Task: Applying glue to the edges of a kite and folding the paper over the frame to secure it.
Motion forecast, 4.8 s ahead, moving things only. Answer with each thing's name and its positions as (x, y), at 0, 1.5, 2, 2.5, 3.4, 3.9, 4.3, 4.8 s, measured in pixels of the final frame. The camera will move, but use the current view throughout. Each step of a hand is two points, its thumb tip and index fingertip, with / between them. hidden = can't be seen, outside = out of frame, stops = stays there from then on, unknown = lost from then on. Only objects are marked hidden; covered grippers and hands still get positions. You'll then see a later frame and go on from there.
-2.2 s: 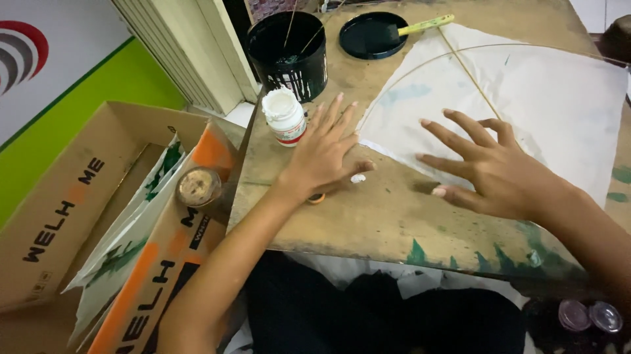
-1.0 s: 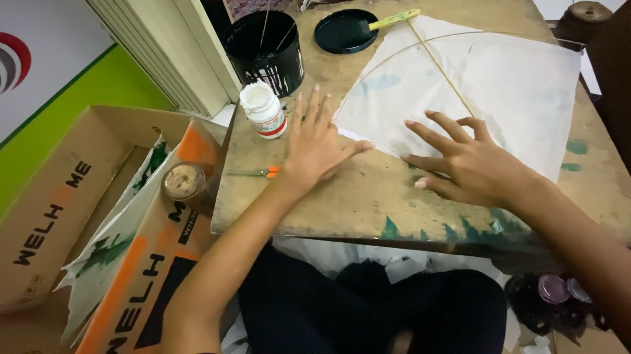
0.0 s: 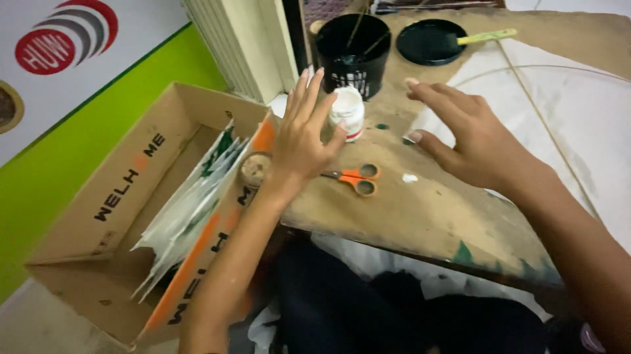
white glue jar with red label: (347, 114) (437, 108) (433, 125) (447, 133) (436, 127) (437, 127) (435, 126) (423, 120)
left hand: (342, 127)/(337, 95) (430, 132)/(442, 85) (415, 135)/(437, 105) (434, 143)/(453, 112) (424, 136)/(441, 105) (430, 141)/(441, 105) (423, 140)/(441, 105) (423, 143)/(423, 99)
right hand: (416, 138)/(410, 81) (472, 144)/(456, 123) (457, 164)/(445, 133) (441, 176)/(448, 153) (458, 167)/(445, 149) (461, 161)/(447, 139) (458, 164)/(441, 139) (467, 155)/(449, 122)

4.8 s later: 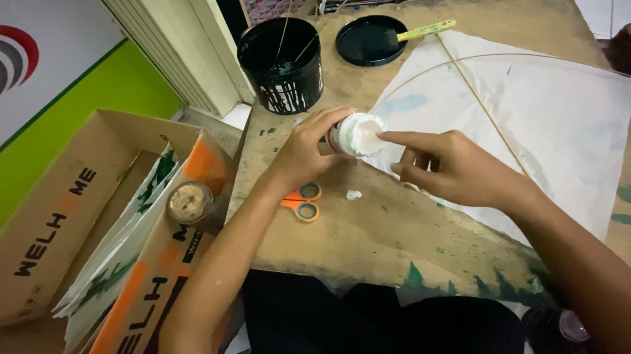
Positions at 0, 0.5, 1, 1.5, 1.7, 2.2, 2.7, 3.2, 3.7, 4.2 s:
white glue jar with red label: (357, 136) (350, 143) (324, 141) (318, 143) stops
left hand: (361, 161)/(355, 112) (350, 170)/(346, 125) (332, 178)/(291, 95) (407, 181)/(419, 162) (397, 163)/(407, 142) (382, 156)/(394, 134) (395, 164)/(400, 144) (400, 191)/(408, 176) stops
right hand: (406, 172)/(385, 136) (405, 170)/(376, 131) (415, 170)/(387, 132) (486, 218)/(459, 196) (475, 212)/(455, 195) (473, 212)/(450, 191) (453, 217)/(432, 185) (445, 229)/(430, 187) (468, 228)/(445, 181) (507, 240)/(492, 214)

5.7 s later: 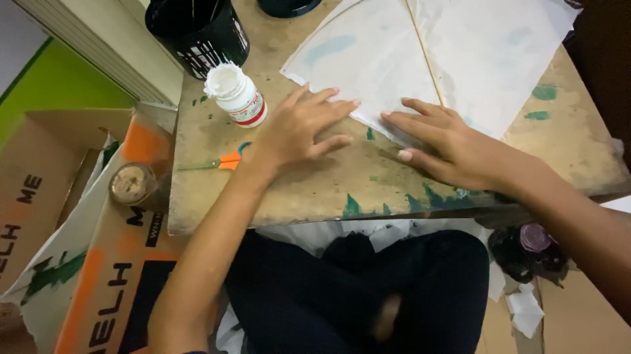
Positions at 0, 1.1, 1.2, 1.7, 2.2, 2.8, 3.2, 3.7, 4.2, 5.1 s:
white glue jar with red label: (237, 95) (237, 95) (237, 95) (237, 95) (237, 95) (237, 95) (251, 89) (280, 95) (274, 95) (274, 95)
left hand: (353, 142)/(356, 102) (365, 150)/(364, 93) (366, 152)/(364, 93) (366, 146)/(361, 92) (347, 124)/(333, 83) (247, 120)/(207, 74) (275, 118)/(226, 54) (286, 118)/(268, 67) (284, 119)/(274, 74) (288, 114)/(274, 73)
right hand: (406, 154)/(386, 117) (401, 172)/(388, 128) (409, 177)/(393, 133) (434, 167)/(419, 122) (425, 129)/(412, 90) (282, 114)/(252, 74) (292, 102)/(266, 67) (324, 137)/(306, 104) (324, 143)/(307, 119) (332, 135)/(304, 105)

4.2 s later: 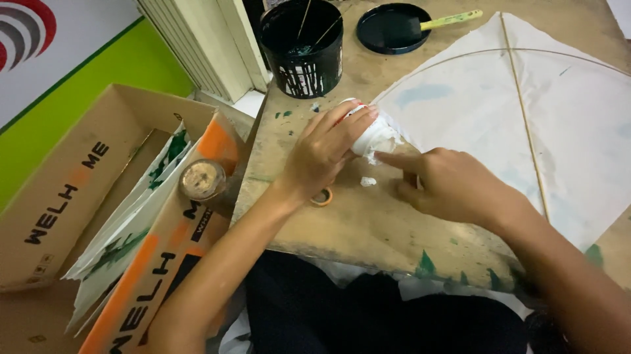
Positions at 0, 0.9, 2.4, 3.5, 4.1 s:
white glue jar with red label: (373, 133) (369, 131) (380, 150) (354, 126) (345, 121)
left hand: (371, 156)/(375, 111) (372, 151)/(375, 109) (364, 169)/(386, 132) (359, 153)/(335, 83) (419, 181)/(444, 159)
right hand: (403, 188)/(386, 157) (417, 184)/(388, 144) (384, 218)/(405, 161) (458, 143)/(408, 124) (532, 237)/(515, 199)

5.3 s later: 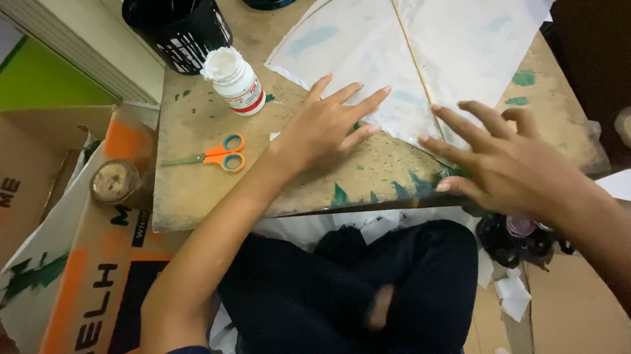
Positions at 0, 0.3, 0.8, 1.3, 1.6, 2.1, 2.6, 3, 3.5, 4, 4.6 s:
white paper kite with bamboo frame: (412, 51) (412, 51) (407, 57) (406, 46) (401, 42) (396, 38) (397, 37) (396, 34) (396, 34) (396, 34) (393, 26)
left hand: (375, 128)/(386, 86) (375, 129)/(383, 82) (380, 141)/(405, 94) (386, 133)/(408, 100) (392, 116)/(410, 101) (393, 107)/(412, 94) (389, 102)/(409, 85) (384, 91)/(406, 78) (335, 119)/(349, 84) (331, 101)/(351, 83) (325, 96)/(342, 67)
right hand: (441, 182)/(424, 135) (465, 205)/(461, 171) (440, 175)/(437, 123) (459, 152)/(460, 114) (482, 144)/(468, 114) (485, 133)/(474, 96) (495, 128)/(482, 88) (503, 115)/(492, 77) (425, 127)/(414, 76) (420, 117)/(401, 74) (423, 109)/(409, 74)

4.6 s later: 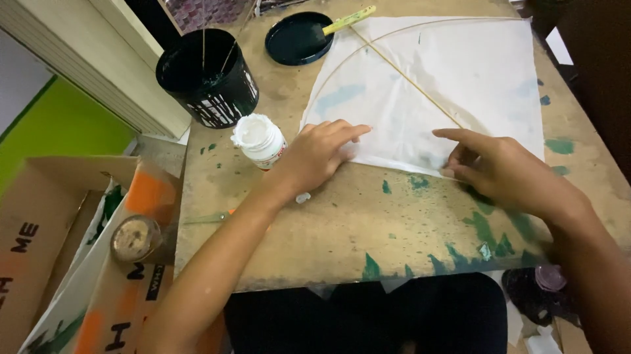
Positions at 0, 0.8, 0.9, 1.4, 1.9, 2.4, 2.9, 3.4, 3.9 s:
white paper kite with bamboo frame: (419, 88) (421, 92) (422, 92) (423, 94) (424, 94) (442, 95) stops
left hand: (348, 154)/(367, 128) (389, 203)/(399, 166) (387, 201)/(395, 165) (382, 199)/(391, 167) (371, 190)/(380, 150) (347, 178)/(358, 156) (343, 170)/(360, 147) (334, 165)/(349, 122) (337, 159)/(341, 111)
right hand: (452, 173)/(435, 134) (458, 177)/(444, 132) (462, 177)/(446, 134) (417, 168)/(421, 126) (427, 173)/(436, 116) (445, 164)/(430, 125) (401, 164)/(398, 121) (410, 166)/(415, 116) (390, 167)/(394, 116)

